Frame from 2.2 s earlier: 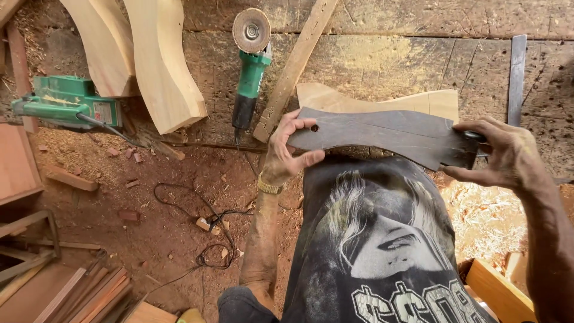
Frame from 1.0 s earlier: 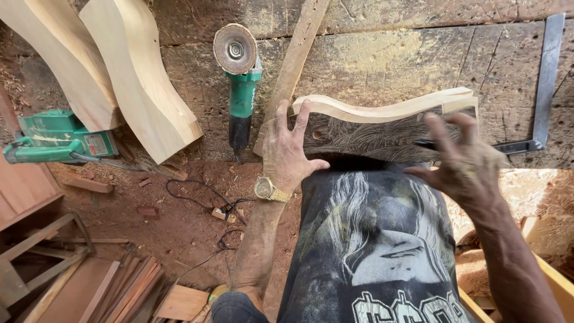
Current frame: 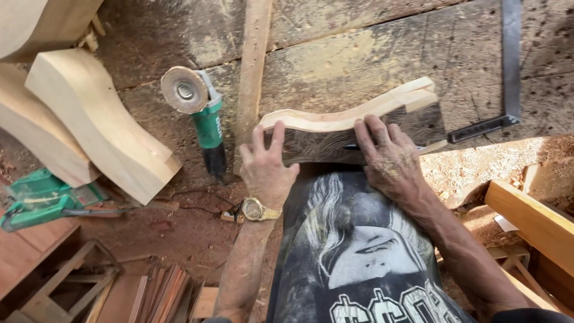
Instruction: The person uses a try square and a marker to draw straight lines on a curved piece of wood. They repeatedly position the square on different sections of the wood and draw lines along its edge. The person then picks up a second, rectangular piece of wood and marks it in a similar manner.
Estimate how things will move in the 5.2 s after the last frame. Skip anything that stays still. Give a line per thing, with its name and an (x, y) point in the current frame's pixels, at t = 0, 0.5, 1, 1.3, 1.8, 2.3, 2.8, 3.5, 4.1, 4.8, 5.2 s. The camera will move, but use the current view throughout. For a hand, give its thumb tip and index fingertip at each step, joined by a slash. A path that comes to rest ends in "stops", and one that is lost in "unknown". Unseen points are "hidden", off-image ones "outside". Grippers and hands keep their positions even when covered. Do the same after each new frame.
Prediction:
dark curved template: (348, 144) (347, 149) (346, 149) (350, 145) (355, 150) (354, 154) (343, 137) (342, 145) (354, 143) (360, 138) (351, 133)
black-capped marker pen: (363, 147) (387, 152) (412, 153) (428, 159) (422, 134) (398, 138) (415, 104) (402, 117) (387, 124) (532, 125) (476, 113)
left hand: (295, 169)/(279, 125) (291, 165)/(278, 123) (293, 166)/(282, 124) (293, 164)/(281, 123) (291, 162)/(276, 124) (283, 148)/(253, 137) (278, 145)/(265, 142) (279, 145)/(265, 148) (352, 145)/(330, 122) (379, 159)/(366, 122) (376, 163)/(363, 122)
right hand: (370, 155)/(360, 123) (371, 157)/(361, 126) (371, 158)/(364, 129) (392, 161)/(423, 132) (398, 173)/(393, 123) (407, 176)/(393, 121) (428, 145)/(403, 101) (413, 161)/(392, 108) (403, 165)/(388, 112) (558, 116)/(497, 106) (447, 113)/(440, 100)

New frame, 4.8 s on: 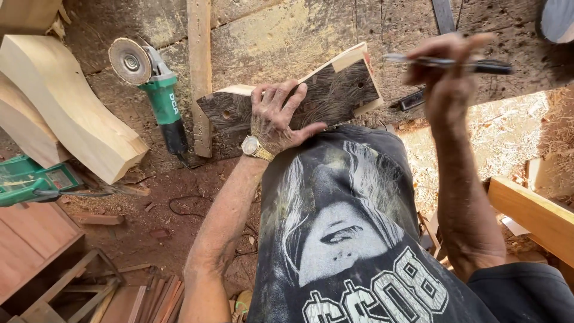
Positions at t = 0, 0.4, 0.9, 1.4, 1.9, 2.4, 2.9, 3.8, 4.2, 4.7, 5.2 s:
dark curved template: (300, 103) (291, 98) (289, 91) (281, 92) (281, 93) (287, 95) (291, 95) (288, 95) (295, 94) (285, 96) (191, 24)
metal try square: (444, 22) (444, 22) (444, 22) (444, 22) (444, 22) (444, 22) (444, 22) (444, 22) (444, 22) (454, 39) (440, 29)
black-capped marker pen: (453, 64) (395, 58) (373, 46) (359, 42) (356, 43) (460, 77) (390, 125) (417, 119) (468, 73) (478, 58) (474, 40)
left hand: (323, 123)/(303, 86) (323, 129)/(302, 87) (321, 126)/(300, 84) (319, 126)/(299, 85) (318, 126)/(299, 85) (320, 127)/(298, 85) (319, 126)/(298, 81) (317, 124)/(297, 83) (312, 127)/(298, 81) (290, 128)/(281, 89) (212, 42)/(184, 2)
right hand: (469, 47)/(422, 53) (366, 61)/(362, 52) (347, 54)/(355, 55) (339, 54)/(344, 52) (336, 55)/(341, 53) (435, 76)/(431, 75) (367, 116)/(369, 109) (392, 104)/(395, 101) (458, 69)/(455, 78) (445, 68)/(470, 57) (445, 64)/(461, 61)

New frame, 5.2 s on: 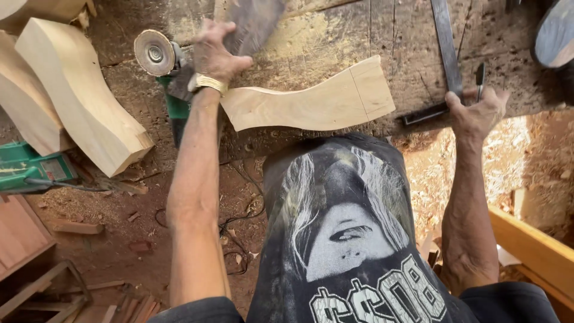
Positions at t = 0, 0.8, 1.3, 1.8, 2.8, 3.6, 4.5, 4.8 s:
dark curved template: (235, 40) (205, 70) stops
metal try square: (450, 67) (305, 105) (247, 109) (255, 119) (254, 115) (255, 117) (264, 138) (266, 139)
black-capped marker pen: (480, 79) (361, 98) (398, 113) (372, 113) (373, 107) (371, 103) (392, 133) (389, 140)
left hand: (246, 59)/(228, 23) (282, 45)/(302, 35) (314, 93)/(308, 74) (312, 101)/(312, 83) (315, 100)/(307, 85) (314, 101)/(308, 87) (322, 125)/(311, 115) (325, 129)/(316, 116)
right hand: (454, 98)/(468, 97) (349, 110)/(366, 112) (388, 94)/(387, 92) (360, 93)/(359, 87) (358, 90)/(360, 85) (357, 89)/(355, 85) (378, 117)/(378, 112) (375, 124)/(375, 119)

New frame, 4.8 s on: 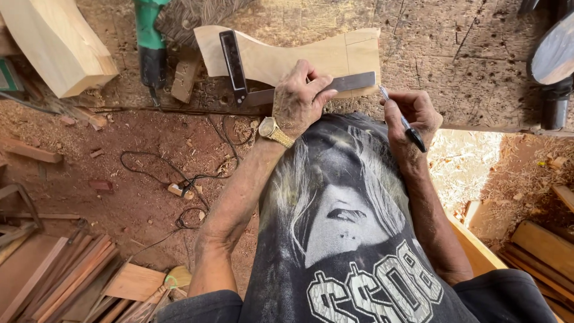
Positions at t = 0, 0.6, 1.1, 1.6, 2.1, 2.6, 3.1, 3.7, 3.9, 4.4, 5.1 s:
metal try square: (267, 96) (269, 99) (269, 98) (269, 99) (268, 99) (271, 98) (350, 69) (382, 86) (375, 88) (372, 89) (370, 92)
black-capped marker pen: (403, 120) (404, 120) (402, 119) (401, 117) (402, 117) (455, 129) (382, 132) (405, 109) (396, 110) stops
left hand: (336, 97)/(329, 80) (337, 98)/(332, 79) (336, 98)/(332, 81) (336, 97)/(332, 81) (336, 98)/(332, 82) (339, 94)/(328, 88) (373, 63)/(360, 62) (404, 27)/(372, 24) (377, 21)/(356, 28) (371, 19)/(350, 24) (365, 21)/(347, 26)
right hand: (392, 100)/(393, 95) (392, 101)/(393, 96) (390, 100)/(391, 97) (389, 100)/(390, 95) (388, 97)/(389, 93) (463, 109)/(434, 108) (364, 122)/(369, 114) (384, 108)/(377, 111) (380, 107)/(376, 106) (377, 107)/(371, 109) (375, 109)/(370, 109)

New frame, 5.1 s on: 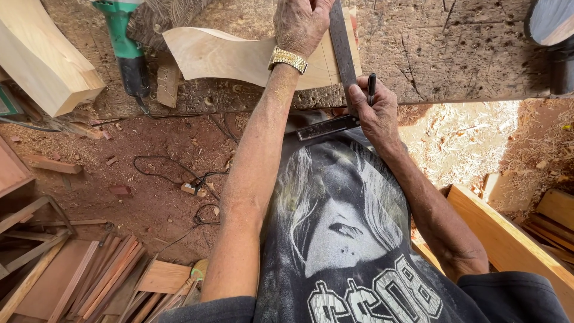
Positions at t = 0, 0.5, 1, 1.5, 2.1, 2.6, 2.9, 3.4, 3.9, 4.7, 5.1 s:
black-capped marker pen: (371, 88) (372, 88) (372, 88) (372, 89) (369, 87) (373, 87) (373, 87) (373, 87) (372, 86) (376, 79) (398, 63)
left hand: outside/(316, 1) outside/(315, 12) outside/(316, 13) outside/(314, 17) (343, 10)/outside (337, 25)/(333, 6) (339, 29)/(334, 4) (339, 30)/(333, 5) (338, 31)/(333, 5) (344, 67)/(329, 8) (343, 67)/(324, 8)
right hand: (352, 88)/(348, 89) (352, 87)/(349, 89) (353, 88)/(349, 88) (352, 89)/(350, 89) (352, 87)/(350, 90) (352, 87)/(351, 89) (353, 88)/(351, 89) (352, 89)/(351, 90) (351, 89)/(350, 92) (360, 81)/(361, 83) (411, 46)/(389, 43)

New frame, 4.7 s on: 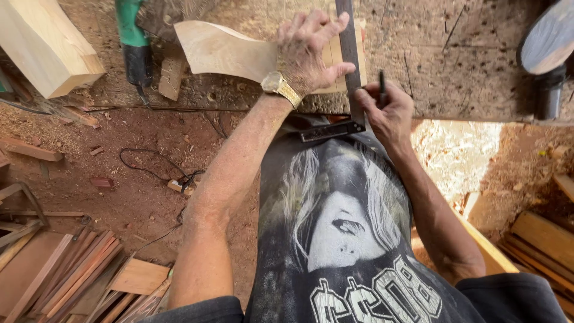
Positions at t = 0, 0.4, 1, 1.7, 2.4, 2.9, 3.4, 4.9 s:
curved light wood block: (269, 58) (269, 58) (269, 58) (269, 58) (277, 57) (299, 16) (299, 18) outside
metal try square: (352, 79) (349, 77) (351, 78) (350, 83) (473, 52) (479, 37) (482, 30) (468, 68)
black-capped marker pen: (382, 88) (408, 73) (386, 53) (396, 124) (493, 79) (505, 70) (515, 64) (489, 114)
left hand: (352, 73)/(343, 15) (351, 73)/(339, 15) (349, 69)/(342, 15) (347, 73)/(340, 19) (283, 80)/(272, 26) (284, 58)/outside (284, 61)/outside outside
right hand: (367, 88)/(367, 90) (423, 58)/(400, 54) (373, 38)/(369, 25) (379, 103)/(372, 103) (473, 67)/(468, 80) (469, 66)/(490, 69) (478, 54)/(497, 65) (465, 96)/(479, 103)

